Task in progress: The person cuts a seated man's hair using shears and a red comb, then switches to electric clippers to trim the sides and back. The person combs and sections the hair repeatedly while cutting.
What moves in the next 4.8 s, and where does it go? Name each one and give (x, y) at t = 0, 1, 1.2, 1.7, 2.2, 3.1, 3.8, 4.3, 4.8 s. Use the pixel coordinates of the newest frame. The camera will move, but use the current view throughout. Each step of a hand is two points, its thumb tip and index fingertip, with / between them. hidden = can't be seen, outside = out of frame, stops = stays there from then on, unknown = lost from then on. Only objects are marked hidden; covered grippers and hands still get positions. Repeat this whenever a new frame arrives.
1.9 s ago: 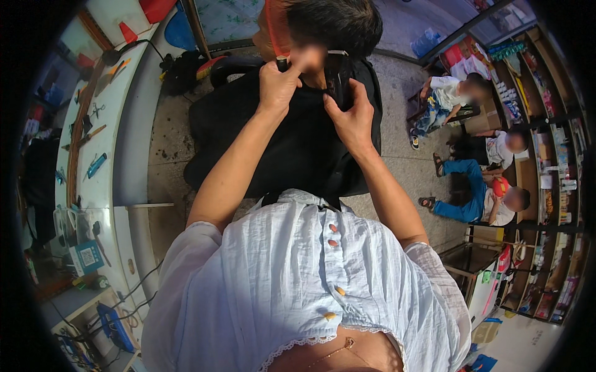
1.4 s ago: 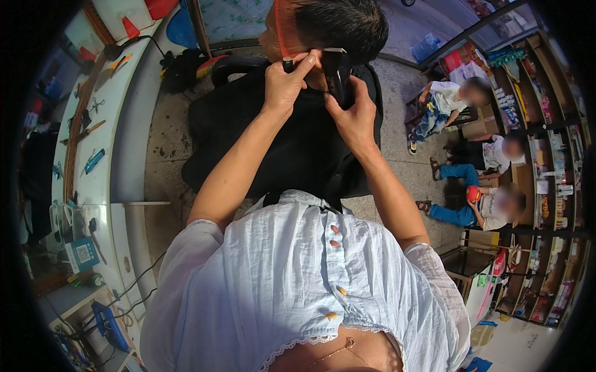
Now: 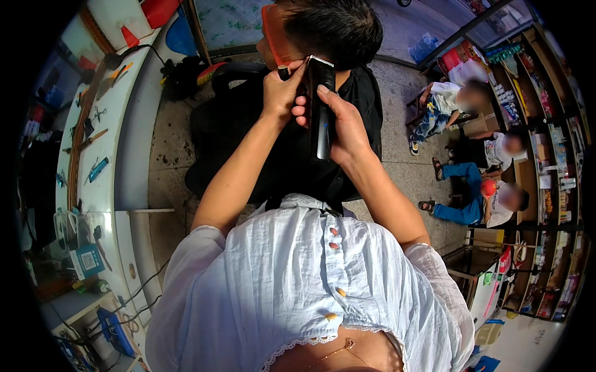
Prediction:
red comb with black handle: (274, 41) (282, 30) (282, 27) (278, 26) (275, 25) (316, 71) (329, 58) (335, 55) (330, 54)
black electric hair clippers: (320, 107) (322, 118) (317, 114) (318, 108) (318, 108) (345, 120) (333, 93) stops
left hand: (306, 62)/(309, 66) (305, 57)/(305, 64) (299, 58)/(295, 61) (298, 57)/(292, 59) (293, 55)/(292, 58) (289, 51)/(308, 49) (302, 46)/(332, 41) (306, 44)/(338, 44) (299, 42)/(328, 41)
right hand: (322, 87)/(303, 95) (325, 97)/(312, 103) (325, 92)/(313, 99) (327, 89)/(309, 93) (328, 91)/(311, 95) (353, 105)/(342, 107) (324, 103)/(325, 98) (324, 101)/(331, 92) (327, 103)/(335, 93)

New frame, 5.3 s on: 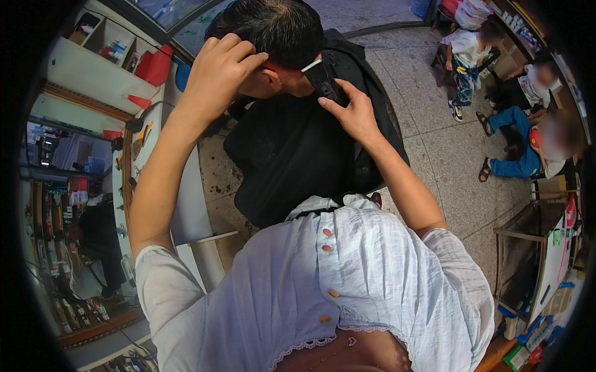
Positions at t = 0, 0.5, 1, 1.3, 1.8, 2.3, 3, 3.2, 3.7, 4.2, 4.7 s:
red comb with black handle: (271, 66) (275, 59) (279, 60) (279, 61) (268, 66) (277, 57) (274, 73) (272, 78) (281, 84) (283, 80) (273, 79)
black electric hair clippers: (324, 83) (325, 80) (319, 80) (310, 79) (327, 82) (317, 76) (319, 78) (337, 83) (366, 96) (376, 109) (368, 96)
left hand: (239, 67)/(264, 51) (244, 67)/(268, 51) (247, 67)/(272, 51) (248, 71)/(271, 53) (239, 69)/(256, 53) (247, 68)/(268, 48) (247, 81)/(258, 65) (249, 87)/(254, 73) (254, 93)/(261, 77) (256, 90)/(262, 75) (244, 88)/(250, 71)
right hand: (320, 100)/(333, 81) (323, 98)/(336, 79) (316, 97)/(331, 73) (308, 97)/(320, 72) (322, 99)/(331, 83) (315, 96)/(328, 74) (315, 98)/(324, 78) (333, 100)/(337, 88) (361, 104)/(360, 98) (371, 113)/(370, 112) (363, 101)/(360, 98)

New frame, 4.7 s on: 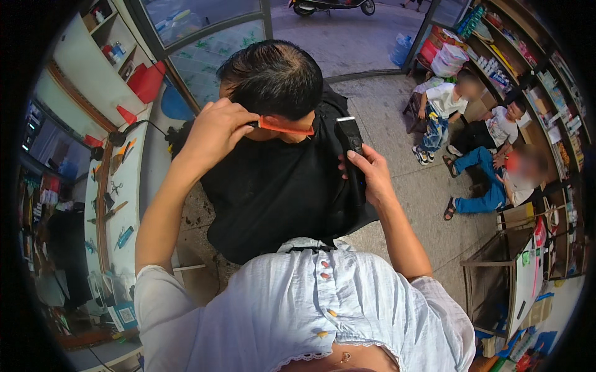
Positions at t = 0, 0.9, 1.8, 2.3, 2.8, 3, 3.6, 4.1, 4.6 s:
red comb with black handle: (275, 126) (269, 111) (272, 111) (279, 104) (274, 118) (270, 111) (273, 103) (267, 121) (265, 109)
black electric hair clippers: (352, 149) (322, 134) (327, 132) (322, 125) (312, 124) (336, 126) (317, 118) (328, 128) (326, 130)
left hand: (248, 129)/(255, 115) (243, 115)/(258, 101) (245, 114)/(260, 101) (251, 112)/(271, 96) (254, 120)/(265, 107) (242, 116)/(252, 100) (244, 109)/(262, 95) (243, 127)/(248, 113) (239, 114)/(249, 101)
right hand: (348, 152)/(345, 149) (318, 150)/(334, 130) (322, 147)/(335, 132) (319, 143)/(334, 122) (313, 145)/(325, 121) (330, 143)/(343, 127) (317, 141)/(330, 115) (322, 146)/(336, 126) (322, 148)/(340, 126)

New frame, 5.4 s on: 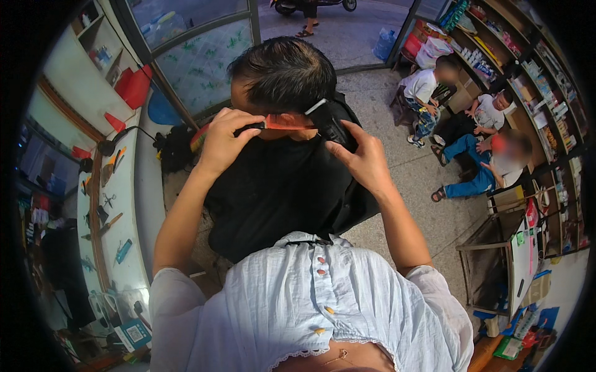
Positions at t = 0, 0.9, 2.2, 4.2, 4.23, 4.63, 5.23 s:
red comb with black handle: (277, 123) (272, 105) (268, 81) (275, 118) (276, 116) (270, 109) (268, 107)
black electric hair clippers: (328, 125) (312, 118) (358, 128) (346, 131) (346, 131) (332, 123) (314, 120)
left hand: (256, 131)/(259, 116) (250, 113)/(256, 102) (244, 111)/(244, 96) (247, 128)/(251, 114) (246, 127)/(250, 113) (242, 116)/(245, 104) (245, 113)/(247, 104)
right hand: (328, 145)/(340, 123) (316, 138)/(328, 112) (345, 139)/(353, 118) (340, 148)/(353, 129) (340, 147)/(354, 127) (329, 143)/(346, 118) (317, 141)/(329, 112)

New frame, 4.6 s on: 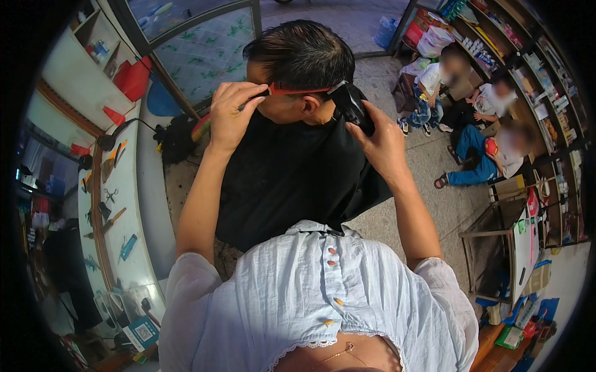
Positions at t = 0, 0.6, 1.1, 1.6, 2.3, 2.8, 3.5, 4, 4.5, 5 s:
red comb with black handle: (289, 91) (288, 89) (286, 102) (282, 87) (282, 99) (283, 88) (285, 71) (327, 127) (311, 132) (306, 137)
black electric hair clippers: (351, 106) (335, 103) (321, 107) (349, 103) (333, 108) (337, 102) (348, 124) (347, 118) (342, 116) (337, 114)
left hand: (260, 98)/(263, 85) (263, 94)/(266, 85) (268, 108)/(271, 95) (256, 97)/(258, 85) (265, 109)/(267, 96) (251, 97)/(252, 85) (248, 104)/(251, 87) (295, 123)/(307, 114) (294, 125)/(305, 122) (289, 131)/(299, 125)
right hand: (349, 126)/(365, 102) (338, 124)/(351, 95) (325, 128)/(338, 102) (347, 123)/(364, 99) (331, 126)/(344, 99) (337, 122)/(351, 100) (341, 142)/(348, 127) (341, 133)/(355, 114) (335, 132)/(350, 113) (332, 128)/(348, 109)

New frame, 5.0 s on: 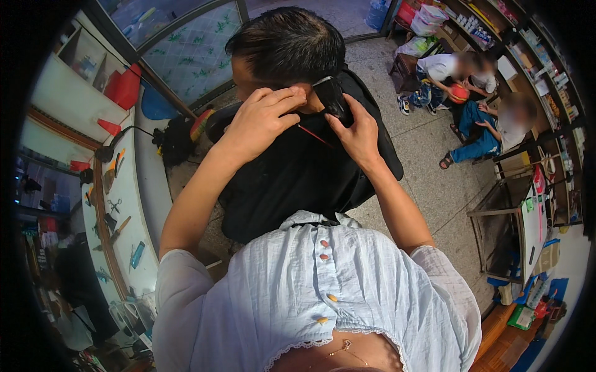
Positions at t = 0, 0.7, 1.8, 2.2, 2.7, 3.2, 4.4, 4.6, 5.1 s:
red comb with black handle: (302, 127) (302, 128) (301, 131) (296, 136) (223, 40) (244, 32) (247, 28) stops
black electric hair clippers: (332, 100) (326, 97) (323, 94) (349, 97) (301, 154) (291, 137) (279, 134) (277, 139) (267, 140)
left hand: (283, 123)/(294, 116) (286, 126)/(295, 120) (282, 128)/(293, 121) (275, 132)/(286, 127) (226, 73)/(227, 66) (245, 54)/(241, 51) stops
right hand: (329, 116)/(344, 95) (327, 115)/(340, 91) (326, 111)/(334, 84) (342, 114)/(350, 100) (289, 141)/(289, 140) (280, 118)/(283, 128) (273, 115)/(273, 125) (270, 118)/(271, 129) (258, 119)/(261, 127)

